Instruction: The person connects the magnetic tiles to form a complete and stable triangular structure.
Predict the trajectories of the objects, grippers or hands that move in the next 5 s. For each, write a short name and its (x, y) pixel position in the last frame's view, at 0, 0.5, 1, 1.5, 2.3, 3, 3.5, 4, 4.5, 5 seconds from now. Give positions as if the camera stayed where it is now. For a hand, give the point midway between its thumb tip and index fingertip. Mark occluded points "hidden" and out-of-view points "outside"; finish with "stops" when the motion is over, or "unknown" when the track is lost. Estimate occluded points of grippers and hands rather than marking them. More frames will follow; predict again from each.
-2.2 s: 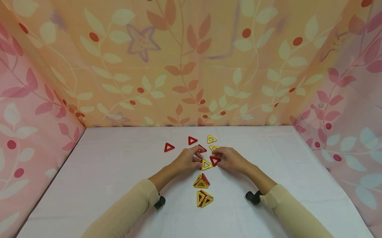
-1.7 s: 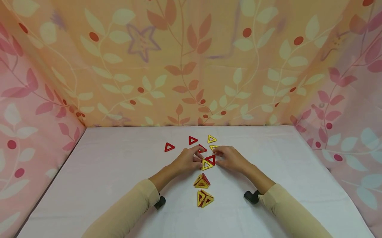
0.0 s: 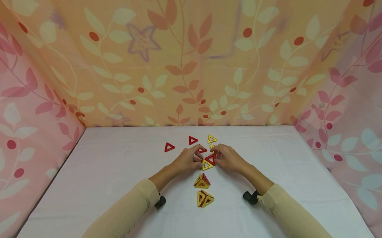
right hand: (211, 157) (211, 156) (209, 158) (210, 164) stops

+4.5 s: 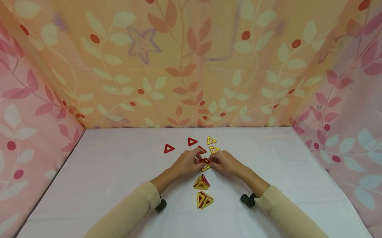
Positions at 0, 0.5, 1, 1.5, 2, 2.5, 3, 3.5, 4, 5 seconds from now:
yellow triangular magnetic tile: (214, 150) (214, 150) (214, 150) (214, 150) (214, 150) (214, 152) (214, 159) (212, 162) (209, 164) (208, 163)
right hand: (208, 165) (207, 164) (206, 161) (214, 151) (212, 152) (213, 153) (214, 160) (212, 163) (210, 165) (209, 164)

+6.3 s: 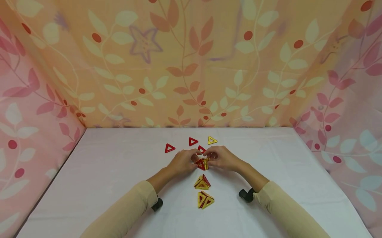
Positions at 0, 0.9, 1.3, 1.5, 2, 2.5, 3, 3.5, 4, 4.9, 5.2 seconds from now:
red triangular magnetic tile: (202, 163) (204, 164) (204, 165) (204, 166) (204, 169) stops
yellow triangular magnetic tile: (204, 165) (202, 166) (202, 168) (202, 168) (201, 171) (202, 173) hidden hidden hidden hidden hidden
red triangular magnetic tile: (201, 165) (201, 165) (202, 167) (202, 168) (202, 171) stops
yellow triangular magnetic tile: (207, 163) (205, 163) (203, 165) (202, 166) (199, 169) stops
red triangular magnetic tile: (169, 148) (169, 148) (169, 148) (169, 148) (169, 148) (169, 148) (169, 148) (171, 149) (176, 150) (187, 154) (190, 154)
left hand: (199, 161) (199, 162) (200, 165) (199, 166) (200, 171) (197, 168) (169, 143) (168, 144) (175, 146) (187, 151) (190, 151)
right hand: (204, 161) (205, 164) (204, 165) (203, 166) (203, 170) (206, 167) (208, 155) (203, 152) stops

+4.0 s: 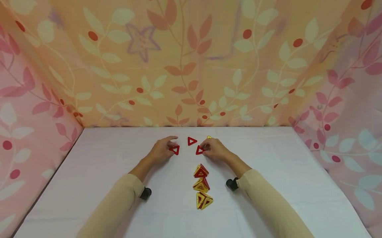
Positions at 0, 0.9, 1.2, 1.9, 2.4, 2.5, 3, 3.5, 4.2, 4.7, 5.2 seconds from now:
red triangular magnetic tile: (175, 150) (185, 154) (189, 154) (192, 153) (191, 154) (191, 154) (192, 154) stops
left hand: (174, 145) (186, 151) (189, 151) (192, 151) (192, 151) (192, 150) (192, 151) (196, 148) stops
right hand: (201, 152) (200, 153) (200, 153) (200, 153) (200, 153) (200, 153) (200, 153) (201, 154) (201, 153) (210, 138) (211, 138)

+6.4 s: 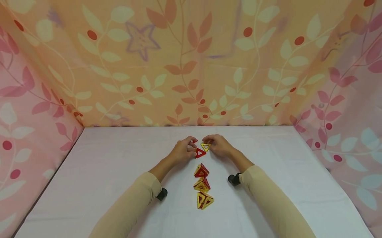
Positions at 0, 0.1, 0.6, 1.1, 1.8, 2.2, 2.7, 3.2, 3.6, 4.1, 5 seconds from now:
right hand: (206, 144) (205, 144) (204, 144) (201, 146) (201, 146) (201, 145) (201, 149) stops

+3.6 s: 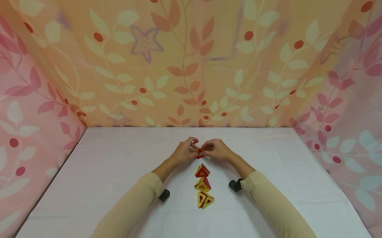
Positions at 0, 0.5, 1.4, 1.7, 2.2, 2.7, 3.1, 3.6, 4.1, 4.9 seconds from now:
left hand: (197, 148) (198, 148) (197, 146) (196, 146) (198, 145) (200, 145) (190, 135) (192, 137) (190, 141) (190, 146)

